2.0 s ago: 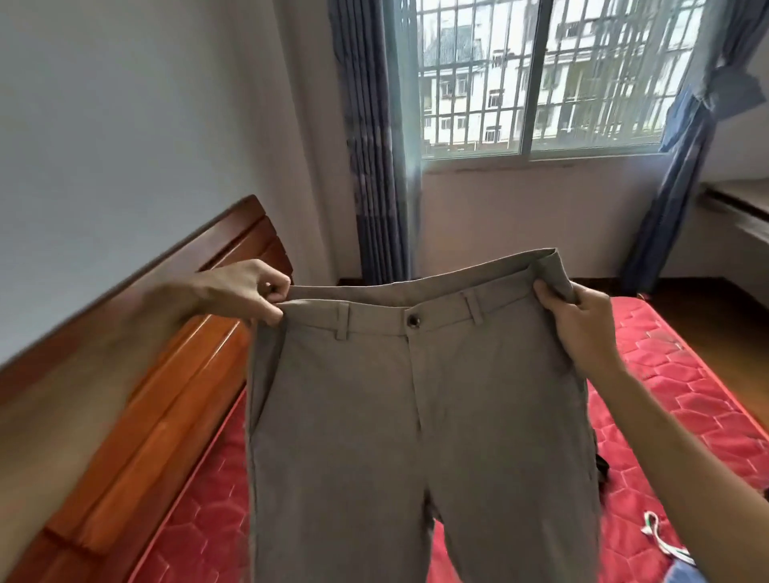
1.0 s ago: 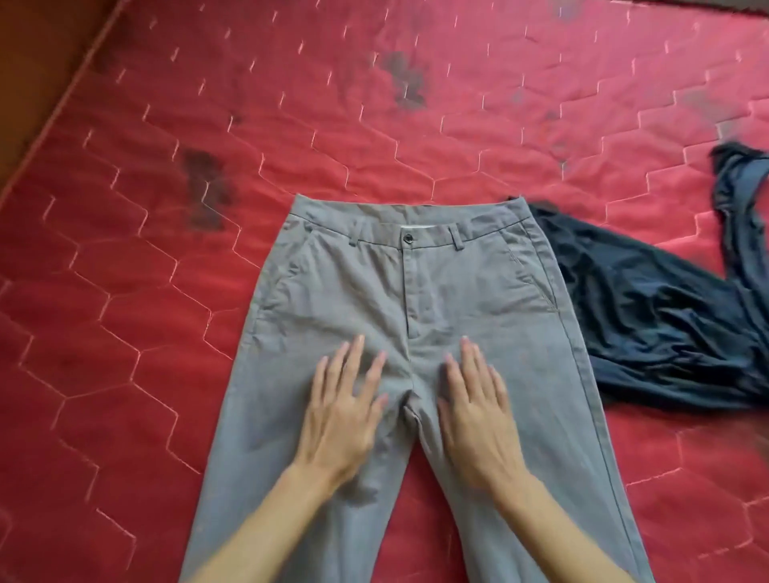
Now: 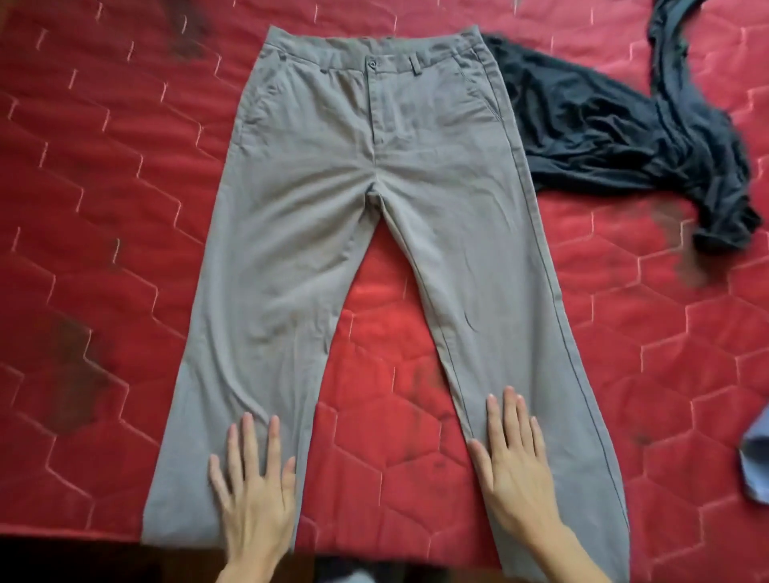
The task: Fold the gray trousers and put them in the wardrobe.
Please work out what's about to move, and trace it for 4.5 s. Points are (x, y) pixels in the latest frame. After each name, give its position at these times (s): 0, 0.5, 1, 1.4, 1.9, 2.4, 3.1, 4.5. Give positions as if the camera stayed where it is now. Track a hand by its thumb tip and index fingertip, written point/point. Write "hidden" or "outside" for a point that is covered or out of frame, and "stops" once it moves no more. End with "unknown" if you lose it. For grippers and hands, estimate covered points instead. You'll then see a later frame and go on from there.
gray trousers: (375, 198) (402, 237) (353, 264) (311, 294) (295, 295) (292, 300) (294, 299) (311, 249)
left hand: (288, 462)/(268, 424) (400, 560)/(385, 518) (458, 565)/outside (172, 534)/(201, 507) (161, 535)/(188, 531) (159, 557)/(187, 572) (112, 578)/(142, 558) (281, 101)/(285, 99)
right hand: (477, 440)/(494, 398) (573, 545)/(591, 536) outside outside (228, 519)/(254, 497) (221, 523)/(245, 499) (269, 499)/(284, 478) (351, 160)/(349, 165)

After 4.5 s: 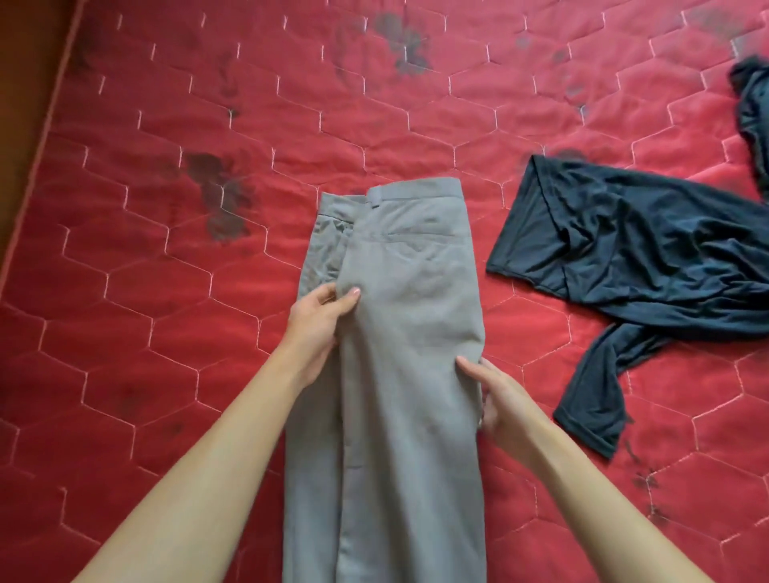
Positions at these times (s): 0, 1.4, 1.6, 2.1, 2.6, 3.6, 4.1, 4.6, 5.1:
gray trousers: (390, 421) (388, 465) (390, 491) (391, 511) (386, 545) (376, 556) outside outside outside
left hand: (358, 296)/(361, 291) (334, 350)/(301, 353) (352, 499)/(332, 508) outside outside outside outside outside outside
right hand: (453, 360)/(443, 353) (469, 472)/(473, 464) (445, 568)/(441, 553) outside outside outside outside outside outside

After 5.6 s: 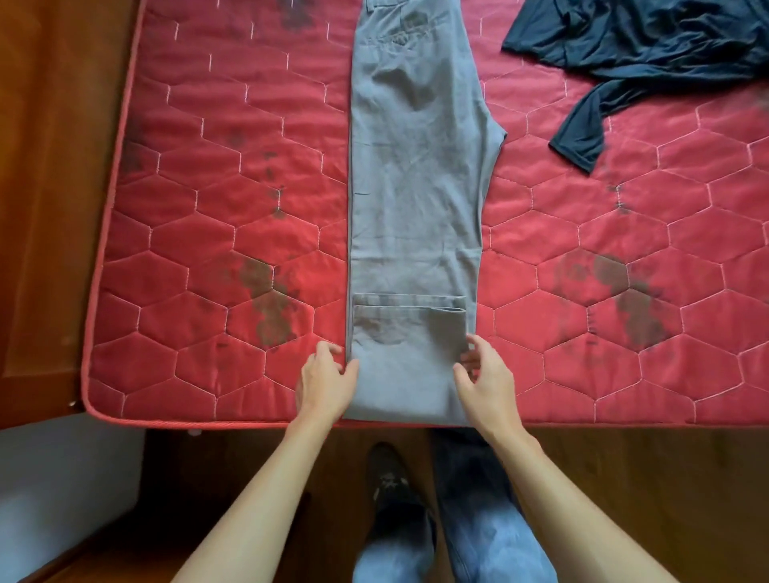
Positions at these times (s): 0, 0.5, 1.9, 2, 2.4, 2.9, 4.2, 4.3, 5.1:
gray trousers: (417, 216) (416, 224) (418, 127) (418, 130) (418, 130) (418, 133) (415, 129) (416, 105) (416, 117)
left hand: (354, 359)/(341, 353) (359, 388)/(345, 413) (410, 234)/(410, 202) (410, 242)/(412, 210) (389, 244)/(377, 212) (370, 253)/(345, 234) (353, 233)/(357, 205) (342, 206)/(352, 175) (368, 154)/(342, 154)
right hand: (460, 368)/(465, 338) (456, 394)/(463, 406) (442, 227)/(435, 195) (419, 240)/(413, 210) (479, 241)/(501, 212) (470, 232)/(491, 218) (471, 241)/(485, 235) (464, 205)/(493, 179) (415, 179)/(409, 143)

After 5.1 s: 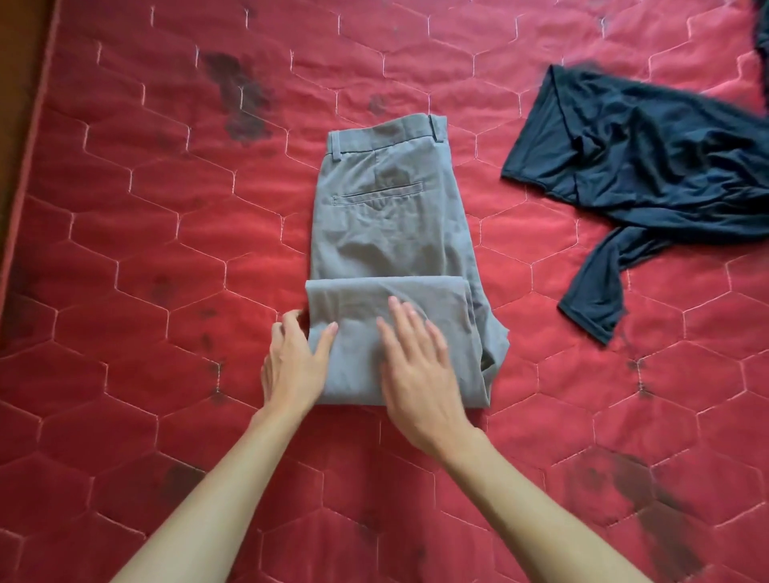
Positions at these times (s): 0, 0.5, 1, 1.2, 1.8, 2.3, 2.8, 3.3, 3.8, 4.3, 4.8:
gray trousers: (396, 270) (392, 270) (392, 297) (392, 351) (386, 345) (393, 313) (393, 313) (386, 315) (385, 339) (391, 345) hidden
left hand: (334, 326)/(302, 315) (332, 324)/(300, 323) (337, 363)/(310, 358) (316, 427)/(295, 382) (307, 345)/(309, 345) (386, 321)/(384, 278) (377, 305)/(355, 259) (343, 285)/(286, 287) (353, 321)/(333, 330) (309, 296)/(321, 308) unknown
right hand: (394, 367)/(387, 319) (453, 370)/(474, 330) (470, 386)/(514, 342) (470, 442)/(515, 379) (499, 307)/(477, 315) (414, 320)/(416, 270) (417, 305)/(433, 257) (440, 302)/(478, 278) (435, 327)/(454, 308) (491, 283)/(460, 310) unknown

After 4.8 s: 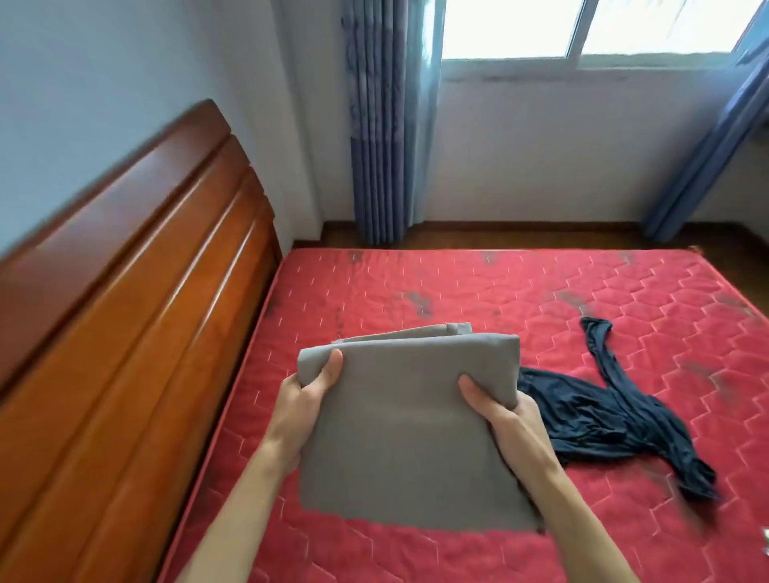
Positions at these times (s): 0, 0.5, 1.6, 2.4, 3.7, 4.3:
gray trousers: (415, 427) (451, 304) hidden hidden hidden hidden
left hand: (348, 356)/(357, 373) (418, 303)/(447, 309) unknown
right hand: (457, 384)/(456, 399) (532, 264)/(510, 294) unknown

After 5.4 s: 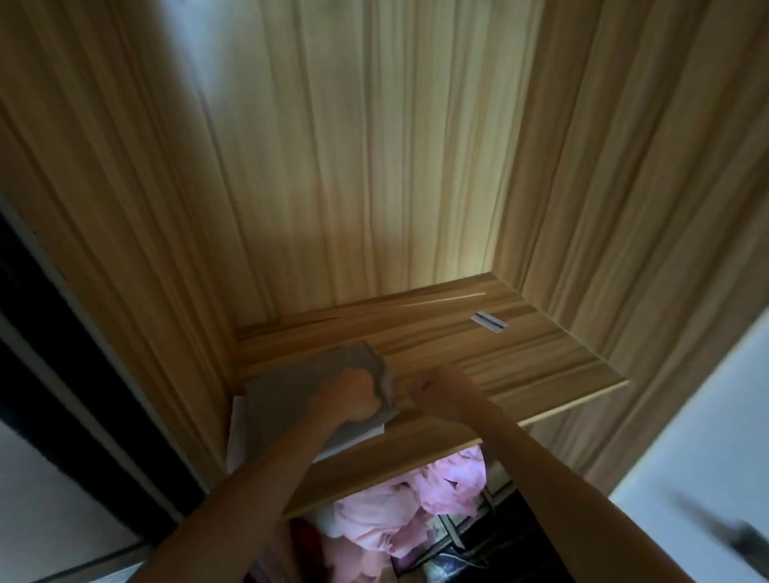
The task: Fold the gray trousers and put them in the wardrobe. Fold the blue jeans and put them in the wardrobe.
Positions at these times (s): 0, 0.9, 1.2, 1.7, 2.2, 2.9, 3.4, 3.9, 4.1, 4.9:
left hand: (373, 395)/(361, 410) outside unknown
right hand: (410, 395)/(419, 408) outside unknown

